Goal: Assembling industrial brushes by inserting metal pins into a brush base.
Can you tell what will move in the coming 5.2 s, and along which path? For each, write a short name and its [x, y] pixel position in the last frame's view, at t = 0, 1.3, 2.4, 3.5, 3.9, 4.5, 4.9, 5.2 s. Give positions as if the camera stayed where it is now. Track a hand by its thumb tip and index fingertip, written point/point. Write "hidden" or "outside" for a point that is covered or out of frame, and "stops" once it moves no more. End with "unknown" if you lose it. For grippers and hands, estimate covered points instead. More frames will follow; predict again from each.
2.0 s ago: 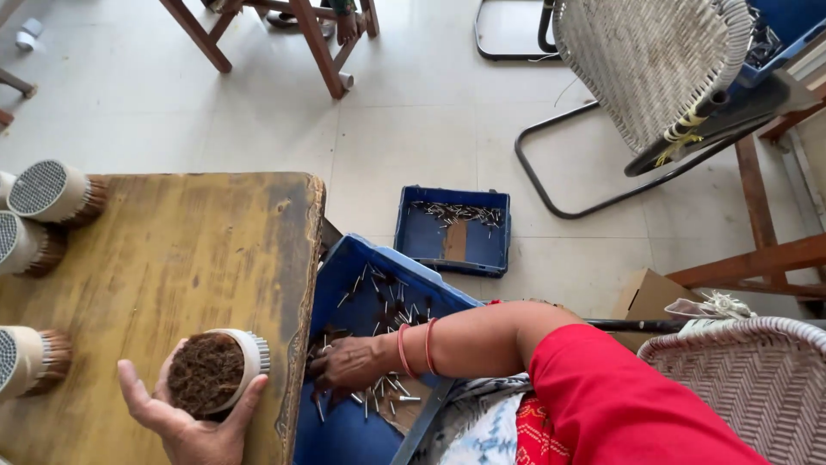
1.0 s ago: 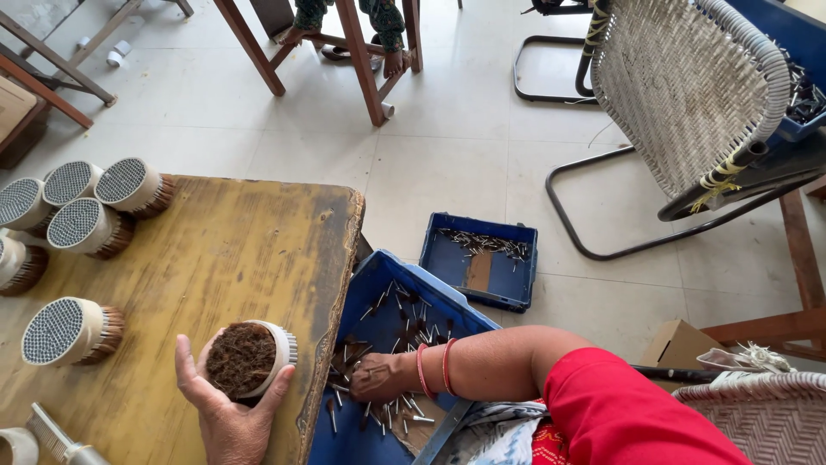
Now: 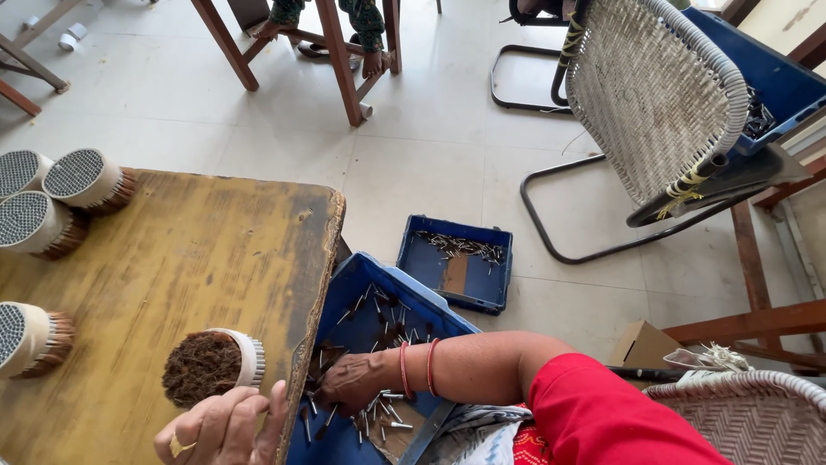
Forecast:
small bunch of bristle-tipped metal pins: hidden hidden hidden [272, 365] [261, 373] [262, 366] [246, 377] hidden
left hand: [277, 391]/[262, 405] [290, 392]/[272, 407] [284, 390]/[280, 371] [261, 395]/[240, 361] [249, 387]/[234, 372] [265, 381]/[275, 360] [260, 388]/[203, 363] [229, 394]/[136, 379]
right hand: [345, 413]/[336, 406] [338, 414]/[332, 411] [332, 410]/[328, 414] [282, 350]/[273, 346] [273, 369]/[264, 365] [261, 352]/[245, 339] [245, 408]/[210, 380] [252, 358]/[242, 350]

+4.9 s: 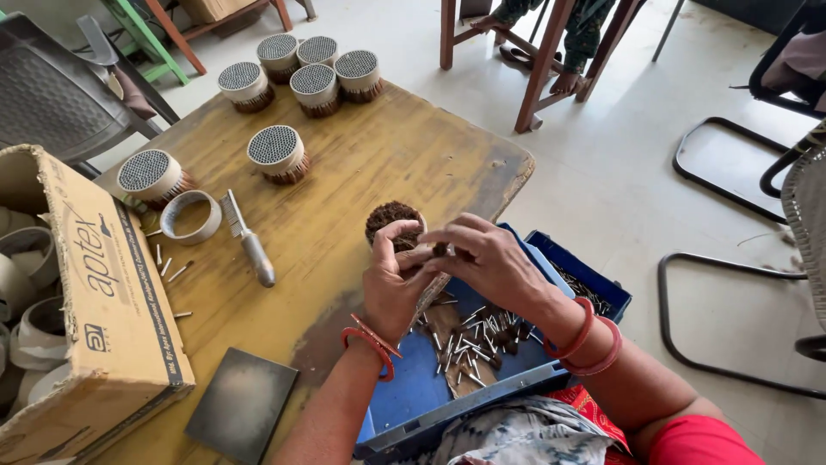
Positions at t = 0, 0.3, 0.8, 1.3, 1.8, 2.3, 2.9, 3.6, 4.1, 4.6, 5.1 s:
white ring packed with brown bristle tufts: [394, 223] [394, 223] [387, 235] [394, 240] [396, 239] [391, 241] [398, 239] [385, 242] [374, 265] [373, 254] [364, 253]
left hand: [441, 264]/[410, 227] [422, 255]/[379, 210] [414, 264]/[365, 197] [422, 272]/[392, 204] [429, 270]/[373, 192] [427, 263]/[344, 190] [404, 268]/[370, 216] [386, 276]/[358, 227] [372, 303]/[358, 246] [372, 288]/[347, 246] [361, 261]/[348, 227]
right hand: [433, 268]/[422, 236] [447, 239]/[442, 230] [424, 255]/[415, 250] [419, 262]/[399, 255] [421, 264]/[412, 264] [402, 280]/[378, 193] [421, 264]/[383, 200] [412, 269]/[390, 209] [405, 292]/[367, 237] [407, 258]/[373, 212] [382, 281]/[341, 220]

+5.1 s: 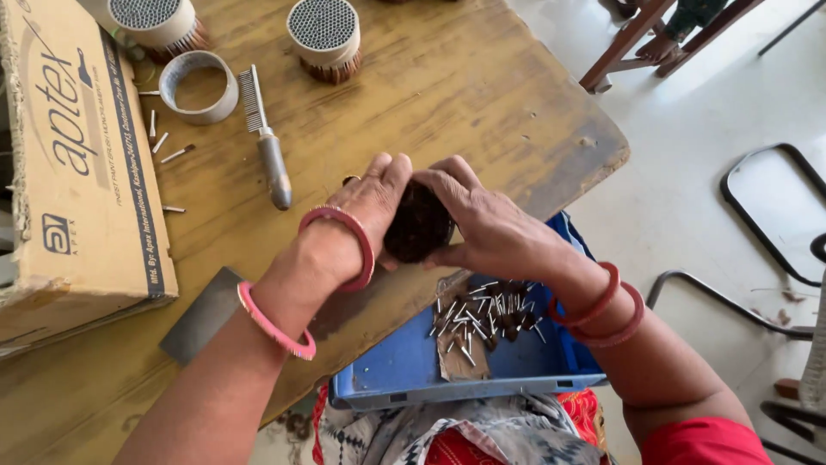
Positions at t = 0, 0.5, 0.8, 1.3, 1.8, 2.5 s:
white ring packed with brown bristle tufts: [416, 223] [424, 212] [418, 224] [407, 225] [406, 221] [404, 236]
left hand: [404, 227]/[404, 180] [398, 248]/[391, 182] [404, 267]/[409, 185] [401, 270]/[389, 190] [391, 262]/[387, 180] [387, 270]/[394, 193]
right hand: [429, 268]/[407, 177] [455, 242]/[441, 168] [429, 275]/[411, 182] [413, 264]/[393, 180] [413, 258]/[391, 170] [412, 277]/[400, 193]

